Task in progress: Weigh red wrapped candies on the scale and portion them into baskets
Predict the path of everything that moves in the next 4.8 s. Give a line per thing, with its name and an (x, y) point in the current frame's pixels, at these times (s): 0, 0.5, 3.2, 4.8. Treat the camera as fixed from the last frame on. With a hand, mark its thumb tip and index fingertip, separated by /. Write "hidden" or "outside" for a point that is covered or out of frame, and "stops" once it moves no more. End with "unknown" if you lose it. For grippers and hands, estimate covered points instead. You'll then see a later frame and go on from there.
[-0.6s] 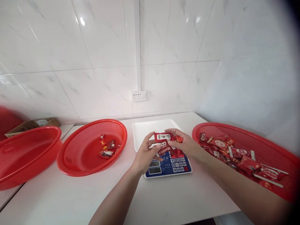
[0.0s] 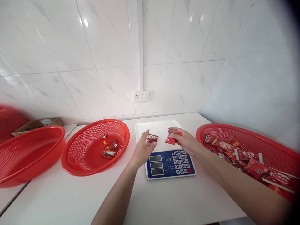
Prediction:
handful of red wrapped candies: (172, 138) (169, 137) (174, 135) (164, 137)
left hand: (157, 141)/(149, 130) (136, 134)/(114, 122) (161, 167)/(164, 151) unknown
right hand: (169, 134)/(168, 129) (170, 134)/(167, 127) (175, 137)/(173, 134) unknown

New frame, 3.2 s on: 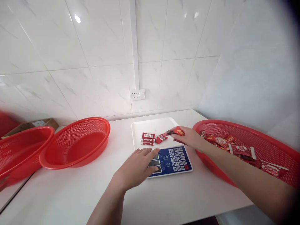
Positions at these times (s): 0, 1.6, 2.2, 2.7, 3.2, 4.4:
handful of red wrapped candies: (171, 133) (160, 136) stops
handful of dark red candy packets: hidden hidden (232, 132) (177, 129) (177, 129) (153, 143)

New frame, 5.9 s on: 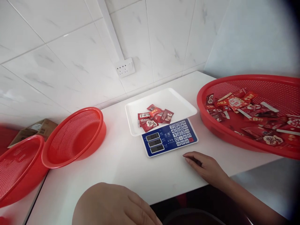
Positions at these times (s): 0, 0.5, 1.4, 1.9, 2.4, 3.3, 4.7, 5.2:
red candy packets with white labels: (143, 117) (143, 117) (143, 117) (146, 119) (111, 119) (84, 153) stops
handful of red wrapped candies: (156, 112) (156, 112) (156, 112) (156, 112) (156, 112) (163, 111) (100, 134) (100, 134)
handful of dark red candy packets: (150, 124) (150, 124) (150, 124) (148, 124) (110, 123) hidden hidden hidden
right hand: (187, 158)/(182, 157) (186, 158)/(183, 157) (188, 160)/(183, 158) (188, 161)/(184, 159) (188, 162)/(183, 159) (188, 161)/(184, 159) (266, 122)/(256, 106) (239, 115)/(234, 112)

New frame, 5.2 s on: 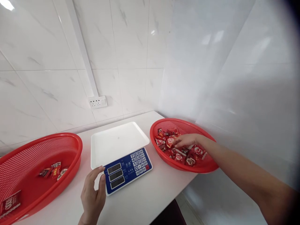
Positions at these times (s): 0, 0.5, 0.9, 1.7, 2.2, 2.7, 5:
handful of red wrapped candies: hidden (161, 140) (164, 137) (130, 133) (126, 135) (124, 133) (123, 145)
left hand: (102, 174)/(103, 168) (100, 177)/(102, 172) (100, 175)/(101, 171) (94, 174)/(97, 170) stops
right hand: (174, 145)/(173, 142) (164, 152)/(161, 142) (168, 141)/(171, 142) (130, 139)/(133, 139) (120, 130)/(121, 132) (119, 127)/(118, 124) (182, 145)/(175, 142)

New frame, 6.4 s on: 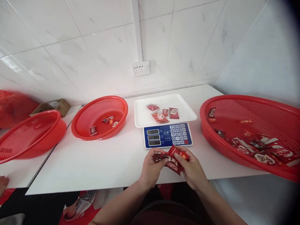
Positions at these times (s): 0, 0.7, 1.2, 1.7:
handful of red wrapped candies: (176, 159) (182, 160) (181, 160) (177, 166)
small dark red wrapped candy: (160, 157) (146, 115) (143, 116) (143, 116)
left hand: (170, 159)/(163, 154) (145, 116)/(145, 113) (172, 141)/(173, 132) (175, 159)/(180, 155)
right hand: (175, 152)/(174, 146) (180, 153)/(178, 148) (183, 150)/(178, 147) (180, 155)/(171, 148)

